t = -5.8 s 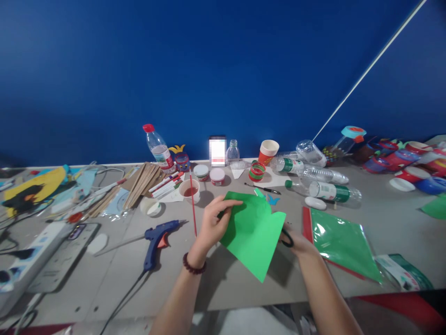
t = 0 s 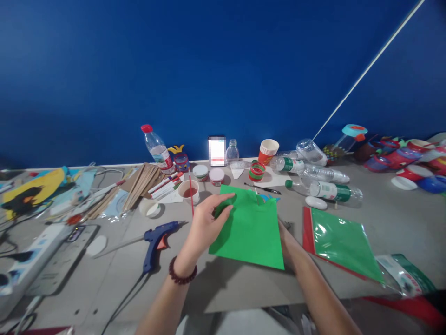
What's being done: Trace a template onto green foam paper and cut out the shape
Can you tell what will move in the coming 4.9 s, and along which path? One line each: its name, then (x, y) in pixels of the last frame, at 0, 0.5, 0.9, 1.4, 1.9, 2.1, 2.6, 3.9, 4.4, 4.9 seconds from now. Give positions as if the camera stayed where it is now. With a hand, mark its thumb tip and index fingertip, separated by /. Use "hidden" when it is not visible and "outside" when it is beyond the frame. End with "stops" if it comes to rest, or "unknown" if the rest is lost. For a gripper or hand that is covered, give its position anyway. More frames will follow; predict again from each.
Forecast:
green foam sheet: (249, 227) (245, 227) (242, 227) (237, 224) (237, 223) (236, 221) (234, 221) (225, 218) stops
black-handled scissors: (259, 201) (257, 200) (255, 202) (267, 230) (267, 230) (265, 229) (264, 230) (258, 222) (260, 225) (262, 226)
left hand: (231, 206)/(234, 196) (229, 205)/(233, 195) (227, 205)/(231, 195) (226, 203)/(232, 194) (226, 201)/(233, 194) (226, 201)/(234, 194) (225, 199)/(234, 193) (221, 194)/(222, 192) (225, 197)/(231, 186) (226, 200)/(232, 188)
right hand: (256, 223)/(254, 224) (255, 224)/(252, 225) (254, 223)/(249, 223) (251, 229)/(254, 234) (252, 231)/(255, 237) (251, 232)/(253, 234) (252, 230)/(254, 232) (249, 230)/(253, 230) (250, 233)/(256, 233) (253, 233)/(258, 234)

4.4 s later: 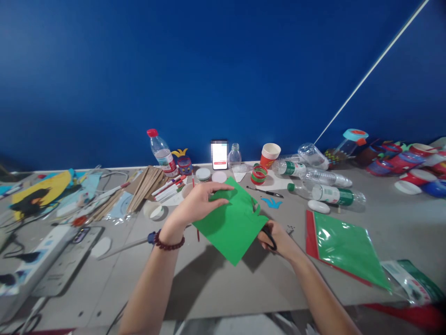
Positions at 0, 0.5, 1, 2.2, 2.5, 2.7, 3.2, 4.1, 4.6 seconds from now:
green foam sheet: (231, 221) (232, 222) (232, 220) (233, 217) (232, 216) (232, 216) (230, 213) (228, 197) (227, 201)
left hand: (228, 200)/(234, 188) (230, 202)/(236, 191) (230, 203)/(236, 192) (226, 201)/(225, 186) (225, 199)/(225, 185) (225, 199)/(225, 185) (224, 197)/(224, 185) (220, 190)/(222, 182) (221, 190)/(222, 182)

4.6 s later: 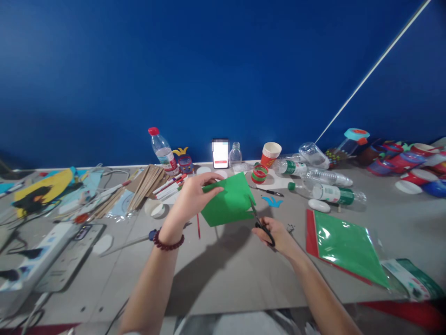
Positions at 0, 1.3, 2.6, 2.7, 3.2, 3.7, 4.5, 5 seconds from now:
green foam sheet: (228, 199) (245, 192) (224, 209) (222, 207) (216, 206) (221, 208) (237, 205) (238, 205)
black-handled scissors: (259, 221) (272, 219) (262, 224) (264, 224) (264, 226) (262, 229) (265, 223) (266, 222)
left hand: (222, 188)/(224, 180) (241, 223)/(247, 198) (233, 214)/(230, 212) (230, 213)/(230, 213) (226, 211)/(230, 215) (228, 213)/(231, 216) (242, 216)/(234, 209) (244, 217)/(236, 208)
right hand: (249, 230)/(260, 231) (263, 224)/(270, 233) (257, 232)/(260, 236) (261, 233)/(261, 236) (262, 237)/(262, 239) (260, 239)/(261, 241) (261, 232)/(263, 241) (260, 229)/(261, 236)

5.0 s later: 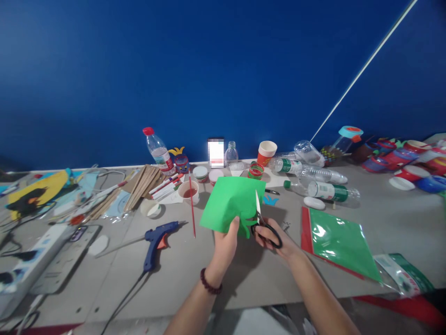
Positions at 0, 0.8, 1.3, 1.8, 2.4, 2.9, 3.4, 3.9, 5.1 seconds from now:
green foam sheet: (233, 204) (233, 204) (234, 204) (233, 203) (232, 198) (233, 194) (231, 191) (234, 193) (235, 192)

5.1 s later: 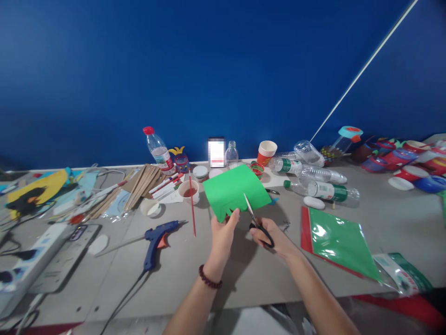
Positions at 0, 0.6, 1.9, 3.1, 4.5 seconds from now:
green foam sheet: (236, 192) (238, 202) (237, 203) (235, 209) (245, 213)
black-handled scissors: (254, 221) (252, 223) (250, 226) stops
right hand: (246, 229)/(255, 234) (245, 233)/(250, 234) (242, 236)/(249, 238) (242, 236)/(236, 222) (244, 235)/(253, 245)

